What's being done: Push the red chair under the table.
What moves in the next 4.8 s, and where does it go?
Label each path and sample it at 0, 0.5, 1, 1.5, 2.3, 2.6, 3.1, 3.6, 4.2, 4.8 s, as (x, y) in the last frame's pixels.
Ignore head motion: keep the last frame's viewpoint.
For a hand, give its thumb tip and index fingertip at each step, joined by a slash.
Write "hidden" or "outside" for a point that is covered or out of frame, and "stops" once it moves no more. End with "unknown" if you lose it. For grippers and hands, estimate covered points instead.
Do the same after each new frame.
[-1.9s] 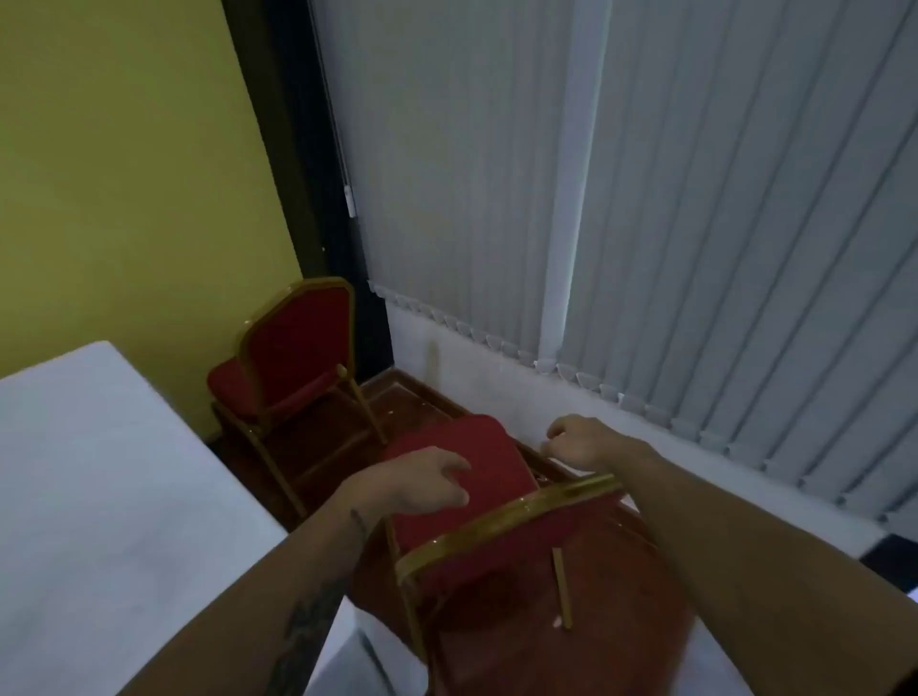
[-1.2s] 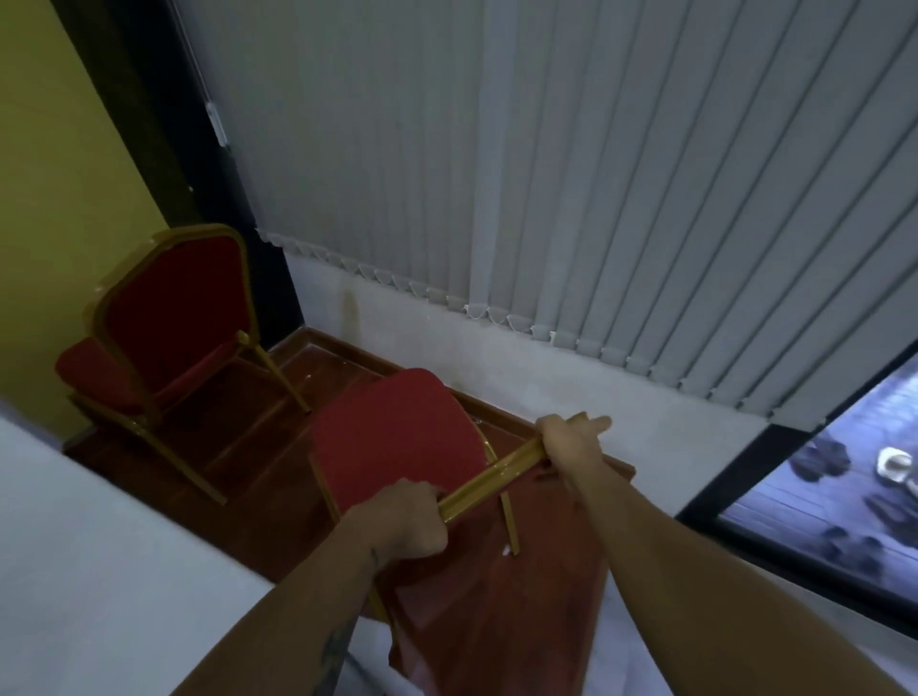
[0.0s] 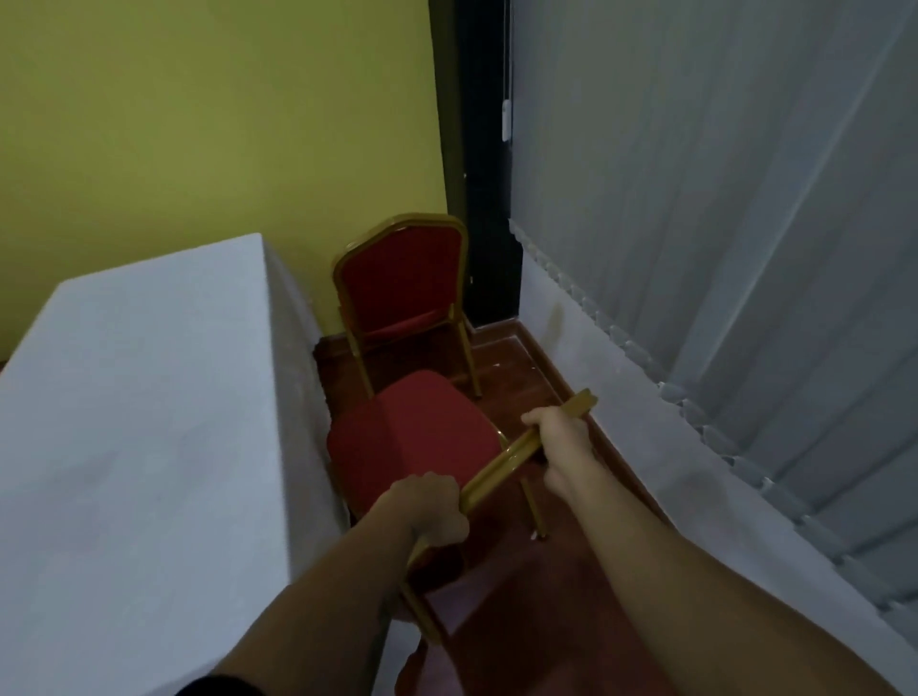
red chair with gold frame: (438, 459) (443, 442) (478, 437) (455, 439) (394, 394) (383, 377) (387, 327) stops
left hand: (462, 525)/(451, 510) (443, 502)/(432, 492) (544, 472)/(518, 470) (543, 435)/(520, 435) (463, 382)/(442, 392) (440, 377)/(419, 389) (394, 258)/(381, 264) (399, 241)/(371, 218) (390, 232)/(383, 235) (428, 238)/(421, 241)
right hand: (519, 421)/(534, 422) (498, 420)/(525, 408) (535, 383)/(529, 378) (505, 355)/(493, 359) (422, 318)/(417, 328) (392, 309)/(390, 328) (391, 247)/(376, 232) (442, 232)/(422, 210) (445, 232)/(429, 228) (474, 229)/(463, 223)

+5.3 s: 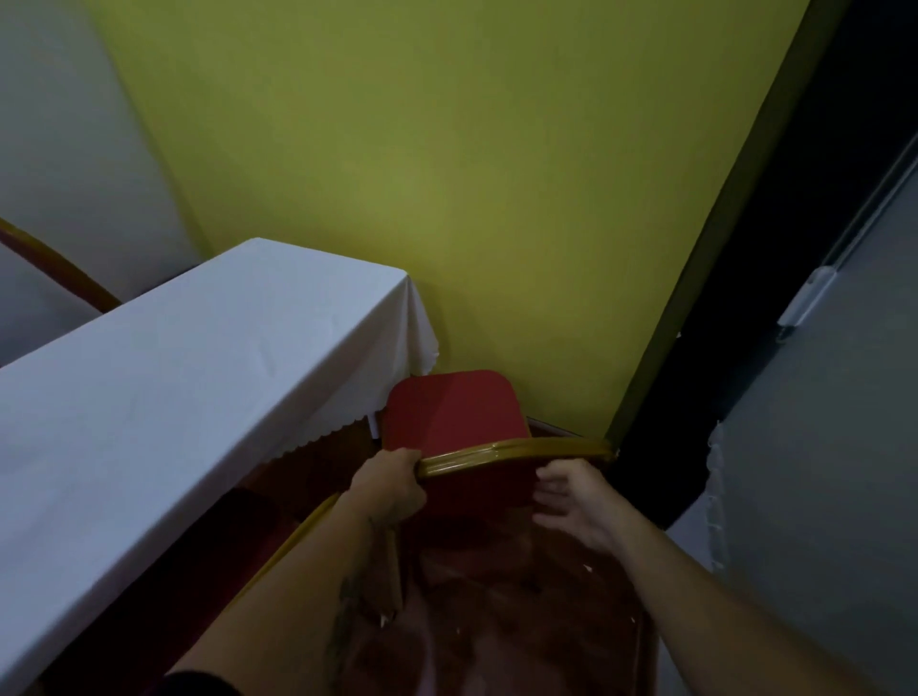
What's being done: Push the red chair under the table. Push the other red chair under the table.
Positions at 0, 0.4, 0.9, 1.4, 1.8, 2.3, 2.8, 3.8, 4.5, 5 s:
red chair with gold frame: (466, 452) (464, 434) (485, 436) (468, 441) (430, 438) (398, 419) (379, 408) (337, 429) stops
left hand: (416, 489)/(426, 472) (417, 469)/(424, 465) (494, 482)/(486, 474) (549, 482)/(532, 473) (527, 459)/(510, 453) (456, 433)/(450, 411) (414, 422)/(411, 406) outside outside outside
right hand: (535, 479)/(533, 472) (511, 402)/(516, 415) (574, 428)/(604, 420) (587, 402)/(591, 396) (540, 375)/(545, 364) (475, 349)/(490, 338) (441, 341)/(458, 331) (184, 452)/(210, 431) outside outside

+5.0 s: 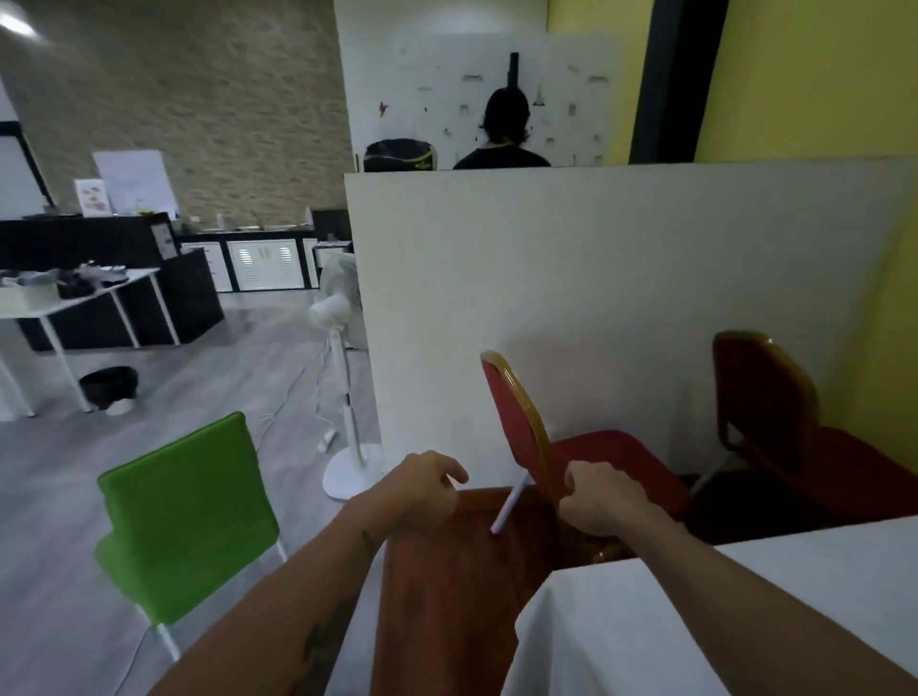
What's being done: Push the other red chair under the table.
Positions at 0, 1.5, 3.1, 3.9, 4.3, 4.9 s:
red chair with white legs: (567, 456) (572, 450) (622, 487) (601, 486) (595, 489) (609, 482)
left hand: (453, 489)/(470, 480) (511, 383)/(511, 374) (564, 375)/(557, 367) (561, 373)/(576, 354) (568, 373)/(594, 355) (580, 373)/(608, 355)
right hand: (564, 498)/(566, 489) (530, 407)/(539, 411) (544, 430)/(549, 431) (505, 403)/(510, 403) (510, 401)/(516, 404) (536, 384)/(552, 394)

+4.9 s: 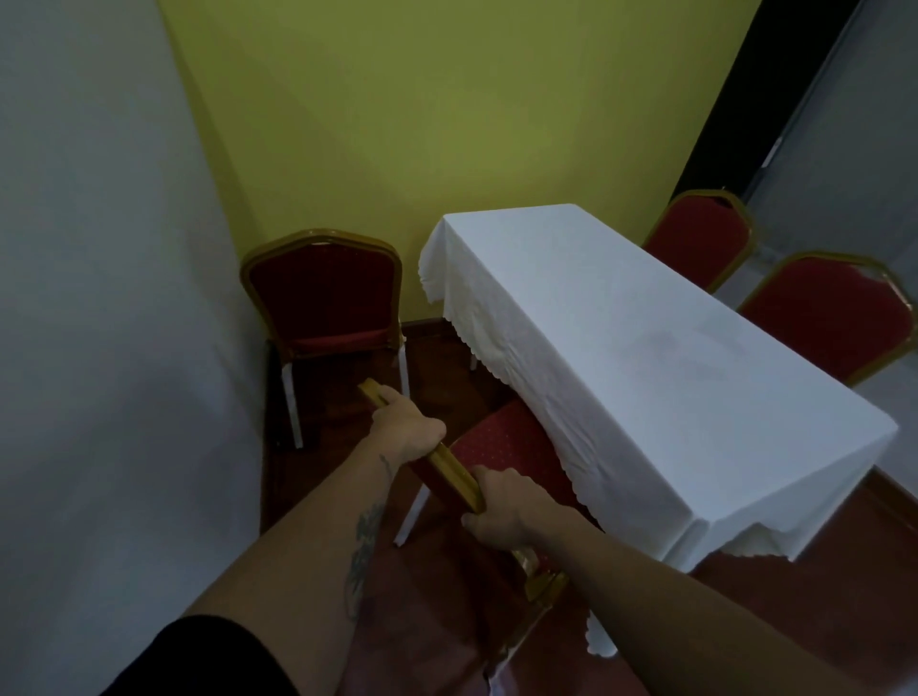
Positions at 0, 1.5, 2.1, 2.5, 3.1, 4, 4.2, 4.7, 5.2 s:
red chair with white legs: (488, 466) (489, 430) (453, 352) stops
red chair with white legs: (330, 304) (330, 304) (339, 296) (350, 301) (338, 308) (354, 323) (364, 326) (380, 341) (399, 333)
left hand: (435, 431)/(374, 382) (465, 314)/(444, 298) (323, 235)/(326, 223) (310, 246)/(317, 244) (293, 253)/(307, 259) (319, 262)/(289, 265) (310, 265)/(274, 266) (304, 261)/(279, 261) (317, 248)/(309, 241)
right hand: (464, 516)/(468, 490) (454, 370)/(463, 348) (368, 267)/(372, 239) (359, 253)/(360, 227) (358, 271)/(355, 251) (343, 290)/(346, 280) (338, 293)/(340, 284) (305, 297)/(317, 286) (312, 275)/(336, 263)

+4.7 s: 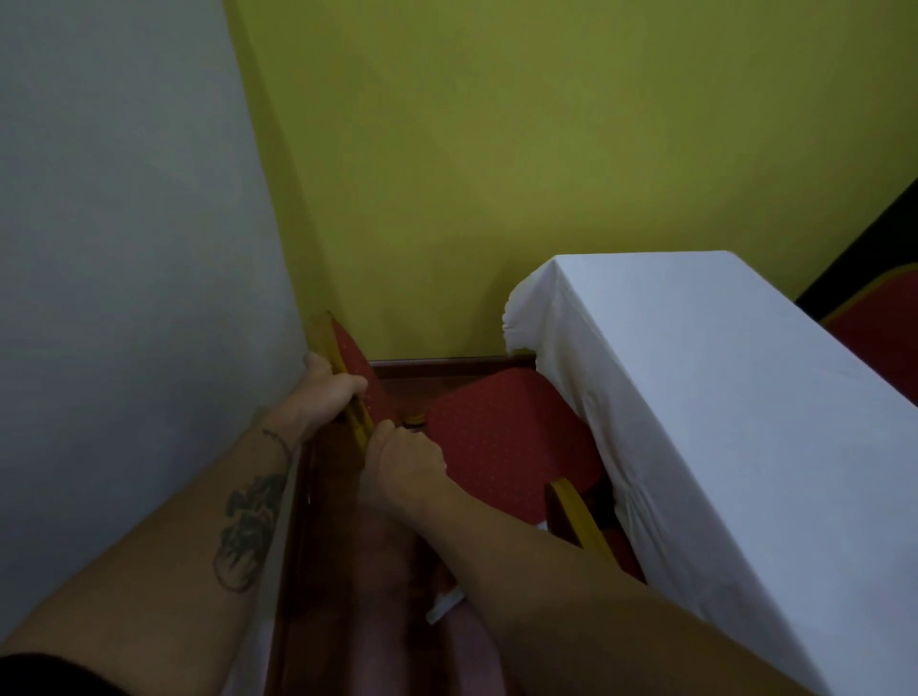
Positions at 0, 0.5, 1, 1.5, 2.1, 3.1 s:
red chair with white legs: (581, 531) (581, 531) (581, 531) (581, 531) (613, 517) (632, 579)
red chair with white legs: (452, 431) (474, 398) (514, 363) (533, 356) (539, 383) (550, 394)
left hand: (370, 392)/(332, 370) (392, 354)/(380, 337) (473, 316)/(434, 289) (518, 312)/(479, 285) (530, 353)/(481, 303) (532, 375)/(514, 351)
right hand: (363, 472)/(385, 439) (379, 415)/(418, 380) (458, 380)/(482, 359) (503, 369)/(523, 359) (546, 494)/(563, 490) (540, 455)/(568, 436)

